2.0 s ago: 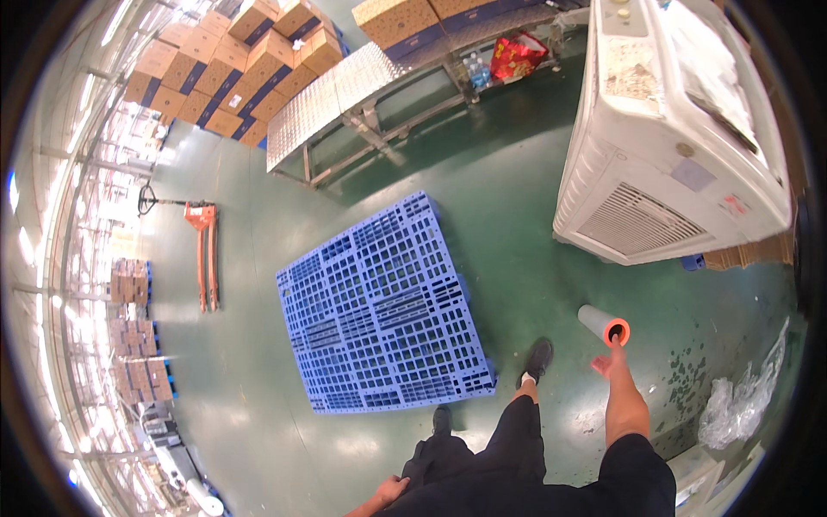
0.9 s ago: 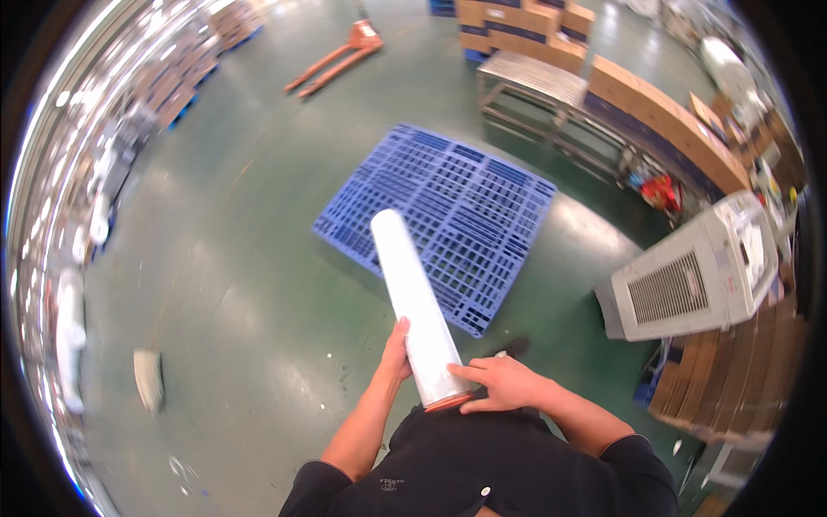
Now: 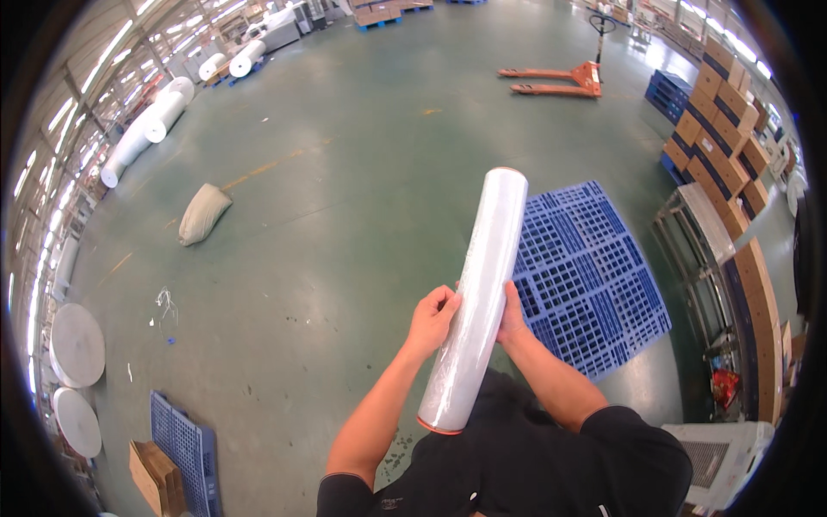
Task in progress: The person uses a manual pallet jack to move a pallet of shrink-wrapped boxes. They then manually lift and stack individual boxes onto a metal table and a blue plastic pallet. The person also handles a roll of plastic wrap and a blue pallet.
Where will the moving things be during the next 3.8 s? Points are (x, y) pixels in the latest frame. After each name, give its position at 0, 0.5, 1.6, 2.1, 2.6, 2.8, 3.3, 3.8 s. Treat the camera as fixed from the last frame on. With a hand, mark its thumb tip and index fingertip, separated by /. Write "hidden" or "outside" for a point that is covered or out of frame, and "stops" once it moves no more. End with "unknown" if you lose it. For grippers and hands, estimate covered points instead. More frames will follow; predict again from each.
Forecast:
roll of clear plastic wrap: (478, 300) (424, 193) (431, 87) (475, 79) (509, 76) (515, 82) (509, 111) (515, 113)
left hand: (456, 296)/(454, 307) (398, 189)/(402, 197) (422, 86)/(414, 78) (446, 87)/(441, 90) (485, 72)/(484, 75) (507, 76)/(508, 78) (518, 102)/(521, 106) (510, 106)/(507, 113)
right hand: (513, 280)/(472, 277) (441, 196)/(421, 198) (430, 100)/(441, 98) (475, 80)/(482, 86) (513, 83)/(519, 90) (524, 84)/(529, 95) (518, 109)/(516, 116) (510, 103)/(509, 105)

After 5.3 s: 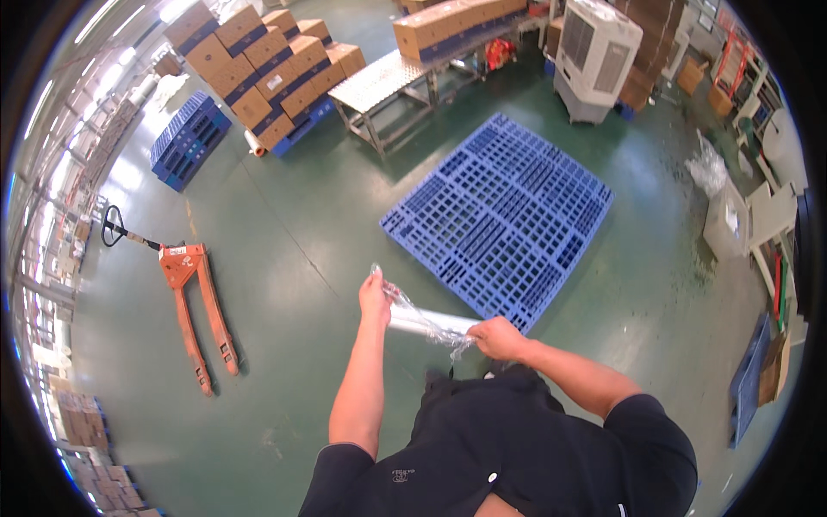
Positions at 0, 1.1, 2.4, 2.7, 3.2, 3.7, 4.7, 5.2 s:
roll of clear plastic wrap: (430, 324) (443, 313) hidden hidden hidden (437, 268) stops
left hand: (376, 270)/(381, 278) (480, 232)/(471, 227) (307, 326)/(310, 330) (291, 279)/(292, 280) (264, 191)/(266, 194) (251, 124)/(252, 127) (319, 47)/(320, 49) (346, 35)/(349, 35)
right hand: (478, 340)/(470, 337) (558, 182)/(552, 184) (416, 262)/(417, 265) (367, 180)/(369, 185) (344, 142)/(345, 146) (317, 138)/(316, 141) (350, 73)/(349, 77) (388, 52)/(392, 54)

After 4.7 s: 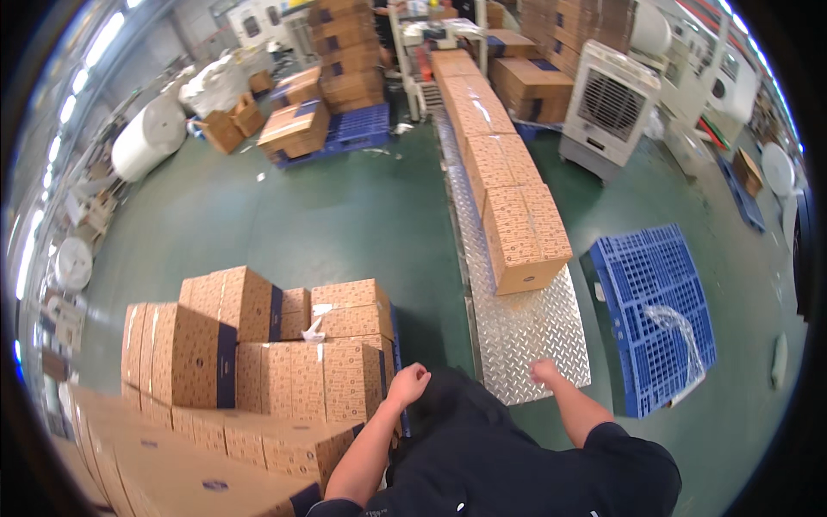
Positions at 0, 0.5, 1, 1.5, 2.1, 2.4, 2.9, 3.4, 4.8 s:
patterned cardboard box: (527, 238) (527, 238) (525, 256) (488, 287) (496, 252) (492, 260) (487, 266) (437, 233) (286, 308)
patterned cardboard box: (504, 168) (504, 168) (504, 168) (523, 186) (539, 200) (522, 198) (521, 203) (499, 200) (346, 302)
left hand: (428, 375)/(424, 375) (432, 299)/(429, 295) (464, 222)/(481, 218) (503, 222)/(530, 217) (546, 190)/(542, 182) (523, 188)/(525, 191) (533, 183)/(525, 199) (521, 190)/(510, 203) (371, 291)/(386, 302)
right hand: (530, 362)/(529, 367) (571, 285)/(585, 287) (560, 268)/(569, 273) (491, 308)/(486, 321) (471, 265)/(472, 279) (474, 295)/(469, 298) (474, 291)/(470, 290) (403, 243)/(403, 249) (281, 296)/(264, 311)

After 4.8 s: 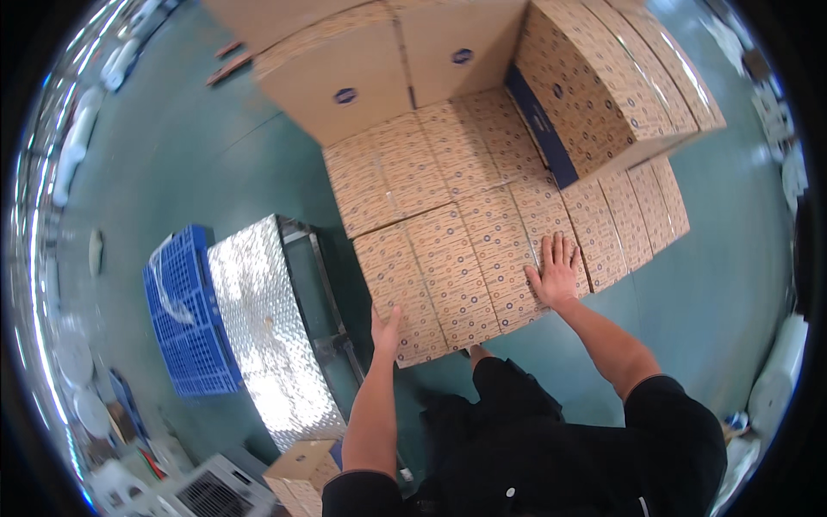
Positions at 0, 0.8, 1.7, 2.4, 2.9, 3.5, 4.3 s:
patterned cardboard box: (518, 255) (521, 212) stops
patterned cardboard box: (416, 287) (400, 310) stops
patterned cardboard box: (304, 470) (304, 470) (329, 448) (325, 455) (327, 446) (307, 420) (300, 499)
patterned cardboard box: outside outside outside (353, 503) (353, 499) (333, 481) (259, 499)
left hand: (396, 309)/(381, 299) (403, 500)/(405, 499) (309, 510)/(305, 514) (379, 500)/(351, 502) outside/(383, 515) (353, 509)/(356, 494) (271, 502)/(266, 480)
right hand: (528, 268)/(548, 238) (367, 431)/(359, 413) (306, 447)/(299, 438) (317, 460)/(311, 447) (296, 437)/(312, 436) (282, 410)/(294, 407) outside/(335, 497)

